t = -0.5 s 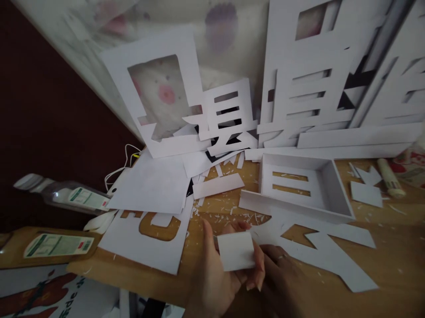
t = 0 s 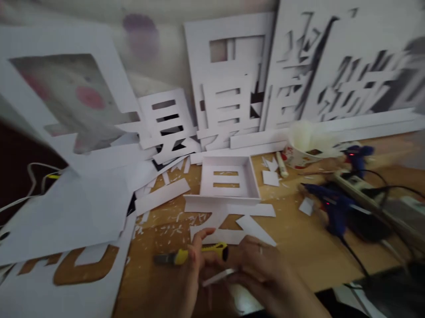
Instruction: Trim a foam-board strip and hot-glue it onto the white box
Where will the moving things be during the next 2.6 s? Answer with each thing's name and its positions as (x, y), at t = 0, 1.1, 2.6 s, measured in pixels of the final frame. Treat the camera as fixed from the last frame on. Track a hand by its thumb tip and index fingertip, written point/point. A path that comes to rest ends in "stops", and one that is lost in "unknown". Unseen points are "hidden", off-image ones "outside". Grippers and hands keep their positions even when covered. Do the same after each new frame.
small white foam-board strip: (219, 277) (268, 203) (276, 202)
left hand: (190, 241)/(213, 232) (262, 204)/(270, 196) (267, 199)/(271, 200)
right hand: (235, 264)/(232, 266) (273, 204)/(271, 200) (292, 199)/(288, 197)

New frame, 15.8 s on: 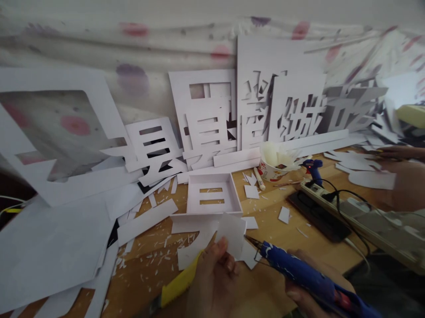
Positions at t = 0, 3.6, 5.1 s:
small white foam-board strip: (231, 235) (236, 257) (227, 233)
blue hot glue gun: (312, 281) outside (297, 203)
left hand: (224, 240)/(219, 244) (223, 249)/(222, 240) (216, 232)/(208, 228)
right hand: (281, 284)/(287, 279) outside (284, 201)/(289, 210)

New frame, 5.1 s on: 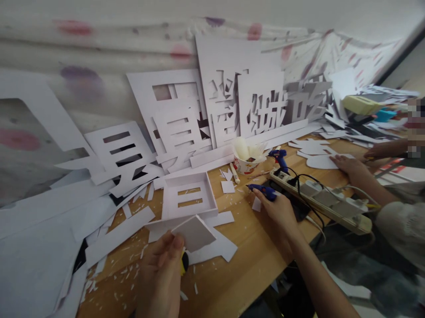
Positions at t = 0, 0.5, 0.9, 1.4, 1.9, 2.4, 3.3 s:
small white foam-board strip: (193, 233) (214, 219) (243, 200) (230, 208) (224, 210) stops
left hand: (179, 234)/(177, 231) (204, 215)/(205, 218) (243, 201)/(248, 203) (217, 204)/(216, 199) (208, 212)/(209, 213) (210, 212)/(209, 214) (210, 209)/(208, 218)
right hand: (255, 192)/(260, 199) (321, 194)/(326, 189) (248, 205)/(241, 191) (232, 203)/(233, 204) (228, 204)/(229, 204) stops

